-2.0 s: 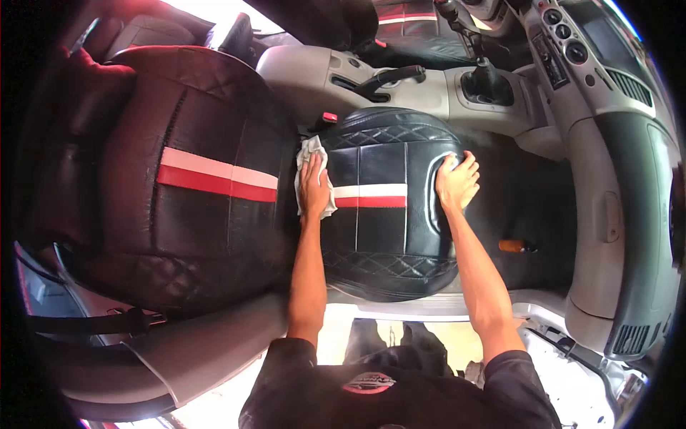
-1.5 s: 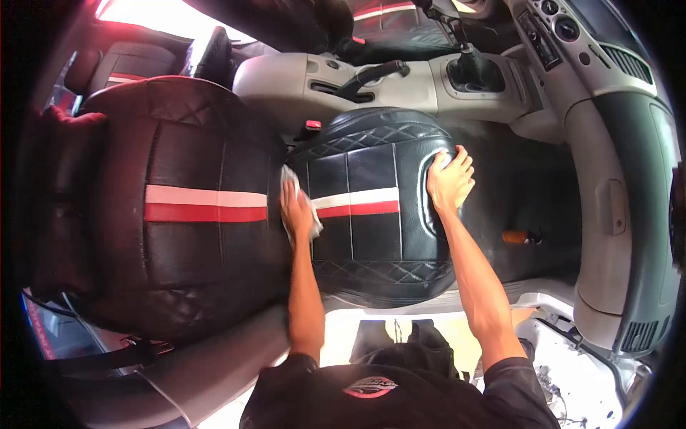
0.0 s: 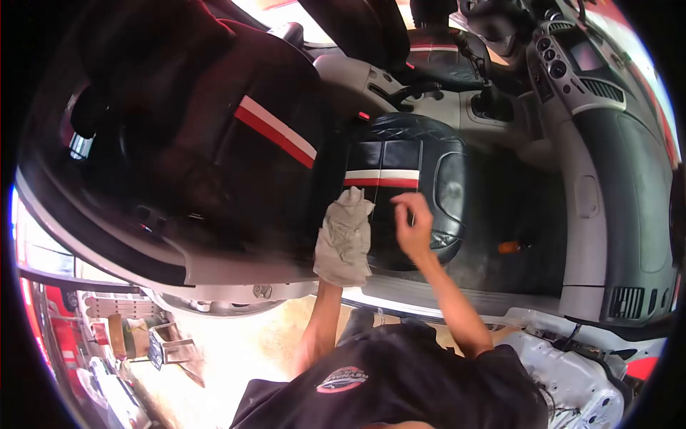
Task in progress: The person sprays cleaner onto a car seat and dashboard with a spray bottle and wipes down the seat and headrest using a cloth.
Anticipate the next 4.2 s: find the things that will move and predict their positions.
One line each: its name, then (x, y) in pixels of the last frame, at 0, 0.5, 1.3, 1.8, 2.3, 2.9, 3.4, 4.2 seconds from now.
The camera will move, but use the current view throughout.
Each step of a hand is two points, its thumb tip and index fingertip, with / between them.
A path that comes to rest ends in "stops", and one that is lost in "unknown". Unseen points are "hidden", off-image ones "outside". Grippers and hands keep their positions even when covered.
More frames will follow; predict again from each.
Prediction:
light grey cloth: (344, 238) (349, 227) (326, 150) (325, 141) (326, 115) (296, 189) (292, 192) (274, 86)
left hand: (320, 231)/(342, 210) (312, 219)/(293, 206) (211, 199)/(188, 213) (213, 197)/(188, 215) (216, 194)/(189, 213) (218, 193)/(189, 209) (220, 193)/(190, 210) (217, 201)/(193, 211)
right hand: (400, 205)/(398, 196) (337, 209)/(335, 209) (326, 134)/(336, 131) (326, 129)/(337, 127) (312, 109)/(331, 97) (282, 191)/(294, 166) (278, 198)/(288, 170) (250, 97)/(265, 68)

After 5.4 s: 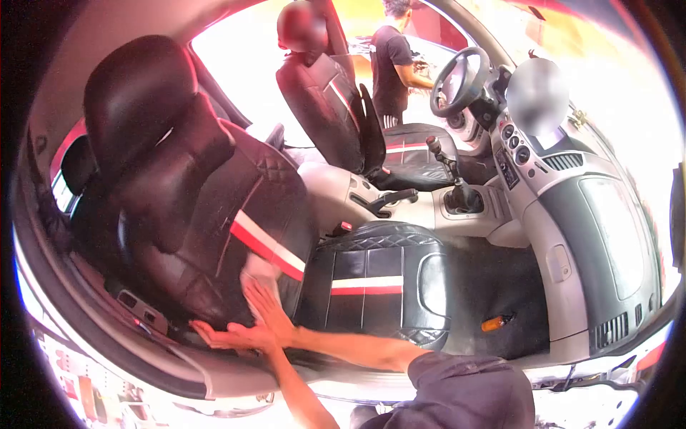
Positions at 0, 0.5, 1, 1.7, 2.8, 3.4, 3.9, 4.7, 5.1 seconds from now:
light grey cloth: (260, 279) (259, 312) (246, 316) (249, 316) (186, 281) (283, 321) (286, 295) (203, 259) (255, 161)
left hand: (224, 322)/(196, 321) (344, 424)/(341, 421) (338, 425)/(336, 421) (331, 424)/(328, 419) outside/(342, 424) outside (329, 428)/(327, 422) (221, 329)/(202, 323) (218, 321)/(198, 323)
right hand: (250, 326)/(244, 289) (247, 342)/(235, 310) (248, 350)/(225, 337) (238, 344)/(227, 313) (192, 322)/(172, 287) (260, 348)/(267, 318) (268, 327)/(278, 288) (195, 269)/(192, 237) (280, 216)/(285, 187)

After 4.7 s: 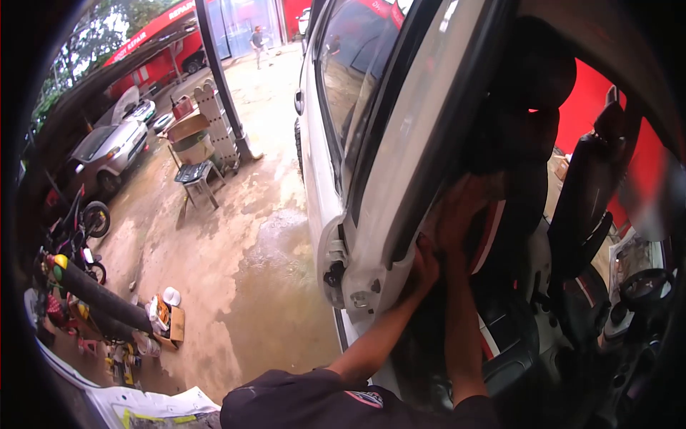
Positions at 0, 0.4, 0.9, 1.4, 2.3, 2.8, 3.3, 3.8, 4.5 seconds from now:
light grey cloth: (469, 195) (542, 187) (525, 186) (470, 192) (512, 194) (511, 195) (511, 197) (510, 198) (522, 149)
left hand: (423, 239)/(412, 219) (433, 234)/(414, 216) (440, 235)/(415, 215) (438, 237)/(418, 217) (436, 236)/(416, 218) (441, 244)/(434, 231) (444, 247)/(442, 237) (436, 235)/(419, 222) (441, 238)/(418, 216)
right hand: (457, 192)/(480, 176) (520, 234)/(538, 223) (511, 177)/(531, 172) (449, 190)/(473, 170) (496, 203)/(510, 190) (503, 243)/(515, 227) (505, 263)/(516, 247) (485, 224)/(496, 208) (504, 148)/(515, 134)

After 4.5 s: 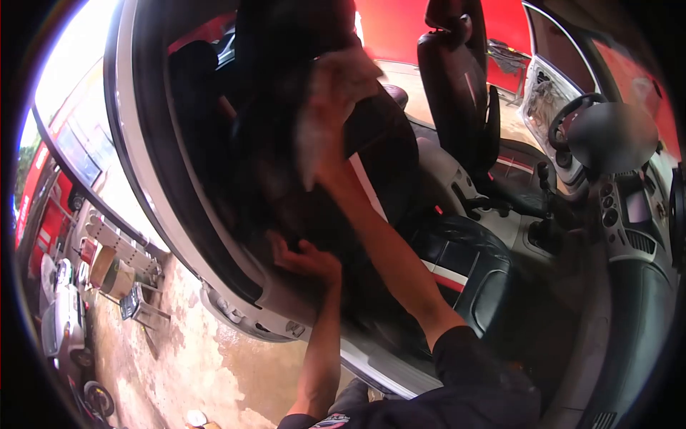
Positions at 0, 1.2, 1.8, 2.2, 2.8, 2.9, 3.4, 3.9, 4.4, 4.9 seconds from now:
light grey cloth: (336, 99) (286, 93) (362, 98) (322, 130) (375, 93) (361, 103) (345, 71) outside (249, 68) (335, 11)
left hand: (303, 241)/(275, 234) (305, 236)/(277, 235) (259, 79)/(248, 103) (249, 72)/(239, 102) (257, 66)/(241, 96) (254, 68)/(241, 94) (261, 76)/(237, 87) (262, 77)/(249, 89) (258, 85)/(241, 93) (243, 93)/(227, 96)
right hand: (314, 113)/(321, 90) (251, 124)/(269, 88) (348, 88)/(373, 72) (327, 109)/(347, 108) (376, 75)/(387, 66) (355, 89)/(376, 78) (330, 59)/(337, 37) outside (218, 74)/(222, 59) outside

